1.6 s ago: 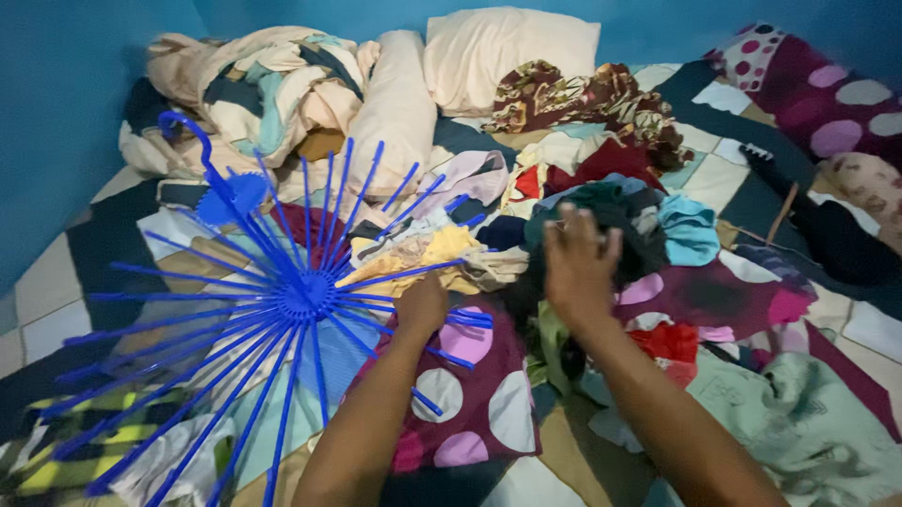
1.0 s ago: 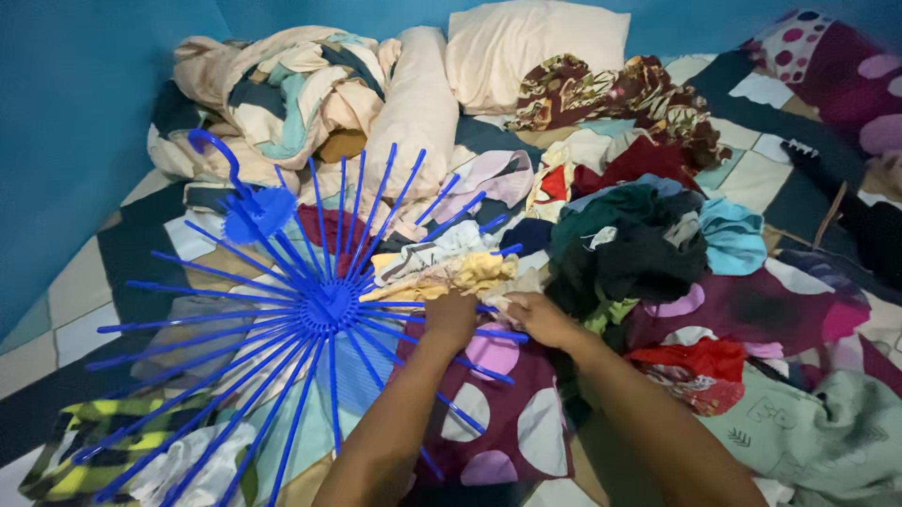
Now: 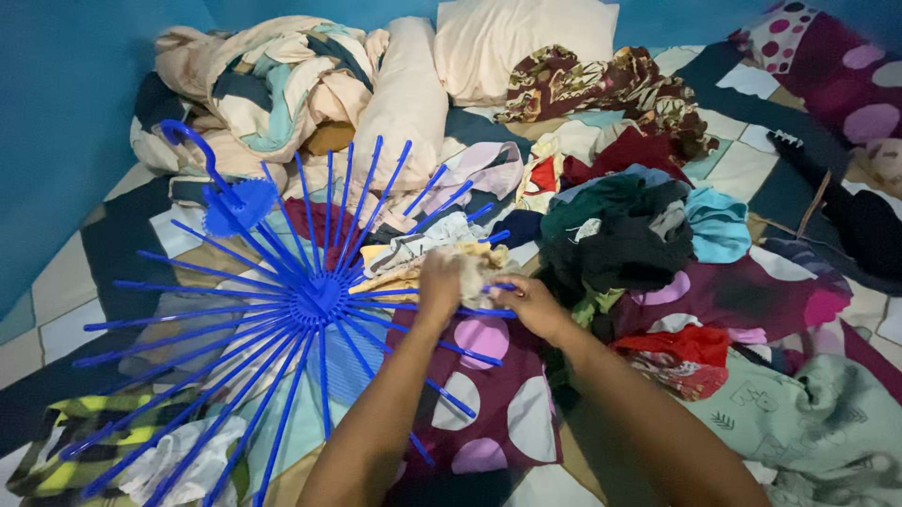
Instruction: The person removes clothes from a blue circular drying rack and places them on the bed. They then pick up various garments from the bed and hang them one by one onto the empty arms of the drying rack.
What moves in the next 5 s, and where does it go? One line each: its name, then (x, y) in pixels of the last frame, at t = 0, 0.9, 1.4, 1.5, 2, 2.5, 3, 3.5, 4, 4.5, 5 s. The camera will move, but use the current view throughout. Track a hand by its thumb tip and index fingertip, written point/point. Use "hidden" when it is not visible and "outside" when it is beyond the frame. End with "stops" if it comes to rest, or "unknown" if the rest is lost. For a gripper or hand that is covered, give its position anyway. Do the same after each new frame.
blue circular drying rack: (318, 297) (318, 302) (316, 300) (323, 298) (321, 296) (310, 304) (316, 303) (322, 298) (322, 301) (328, 306) (331, 319)
small beige cloth: (472, 277) (590, 241) (531, 244) stops
pale yellow garment: (409, 276) (465, 269) (446, 276) (443, 270) (453, 259) (437, 273) (458, 266) (598, 219) (620, 226) (591, 248) (591, 248)
light grey-blue printed garment: (423, 242) (423, 242) (423, 242) (423, 242) (423, 242) (423, 242) (423, 242) (423, 242) (423, 242) (452, 252) (462, 264)
left hand: (459, 264)/(453, 256) (444, 284)/(434, 252) (418, 269)/(420, 264) (413, 268)/(414, 262) (441, 263)/(440, 253) (421, 281)/(416, 258) (420, 271)/(421, 273) (428, 277)/(423, 278) (432, 283)/(426, 288) (448, 294)/(433, 284) (443, 304)/(443, 294)
right hand: (495, 295)/(493, 281) (592, 238)/(591, 243) (495, 271)/(499, 254) (488, 277)/(490, 260) (477, 267)/(471, 246) (461, 278)/(443, 251) (511, 252)/(507, 227) (710, 186)/(741, 159) (737, 196)/(782, 169) (480, 275)/(477, 254) (499, 273)/(514, 268)

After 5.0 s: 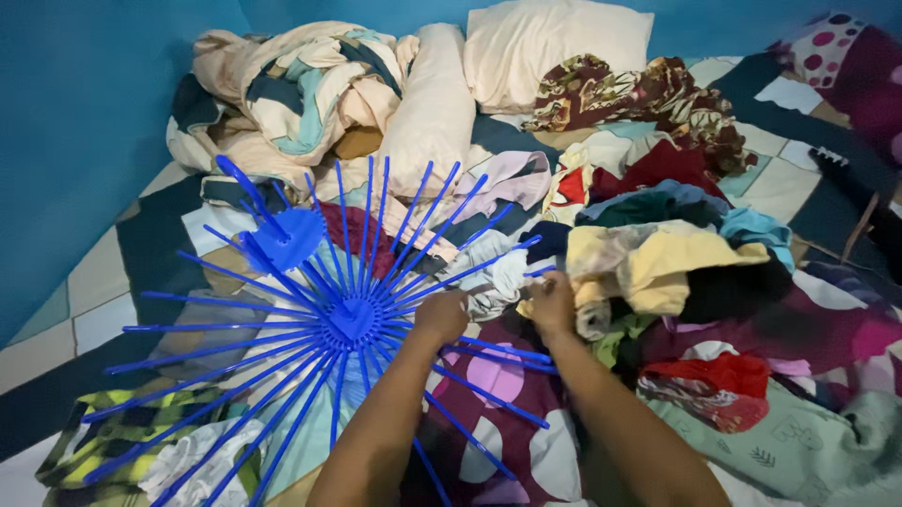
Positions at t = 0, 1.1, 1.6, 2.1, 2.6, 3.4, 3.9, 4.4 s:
blue circular drying rack: (352, 323) (343, 327) (348, 328) (359, 338) (358, 339) (357, 339) (360, 342) (348, 253)
light grey-blue printed garment: (490, 275) (666, 218) (610, 243) stops
small pale pink cloth: (420, 237) (420, 237) (420, 237) (408, 241) (421, 245) (571, 212) stops
left hand: (465, 311)/(466, 301) (470, 314)/(450, 279) (448, 315)/(417, 273) (431, 317)/(429, 294) (436, 314)/(433, 294) (385, 310)/(357, 307) (352, 317)/(345, 305) (336, 246)/(337, 251)
right hand: (524, 282)/(539, 277) (780, 218)/(786, 217) (576, 231)/(584, 210) (441, 289)/(462, 283) (477, 273)/(478, 272) (510, 257)/(515, 228) (482, 316)/(496, 306) (505, 278)/(520, 271)

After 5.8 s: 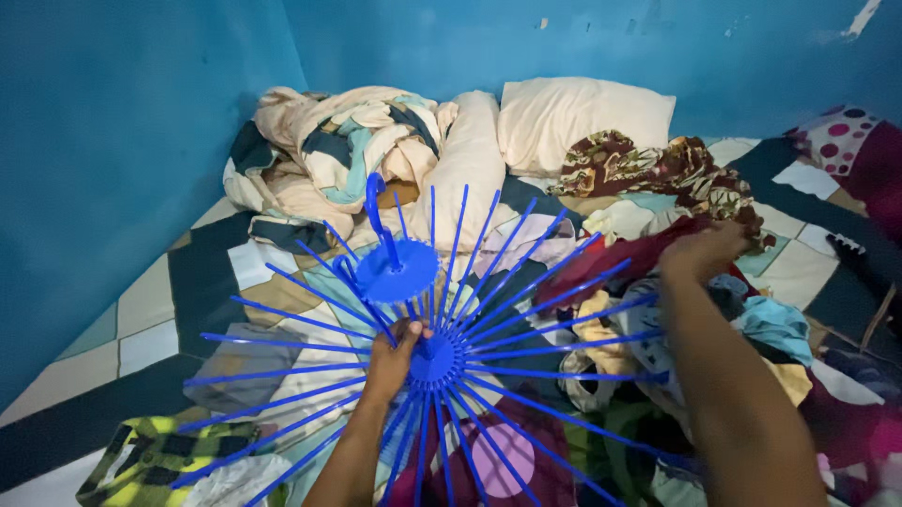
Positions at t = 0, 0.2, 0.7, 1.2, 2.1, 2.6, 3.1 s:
blue circular drying rack: (434, 358) (436, 347) (437, 277) (500, 239) outside outside outside
maroon cloth: (620, 265) (657, 258) (707, 153) (707, 153) (707, 153) (707, 153) hidden
left hand: (417, 324)/(424, 325) (417, 308)/(425, 311) (402, 229)/(414, 240) (377, 190)/(410, 194) (287, 23)/(340, 49) outside outside
right hand: (704, 222)/(706, 215) (690, 228)/(689, 226) (791, 179)/(741, 177) (560, 220)/(512, 245) outside outside outside

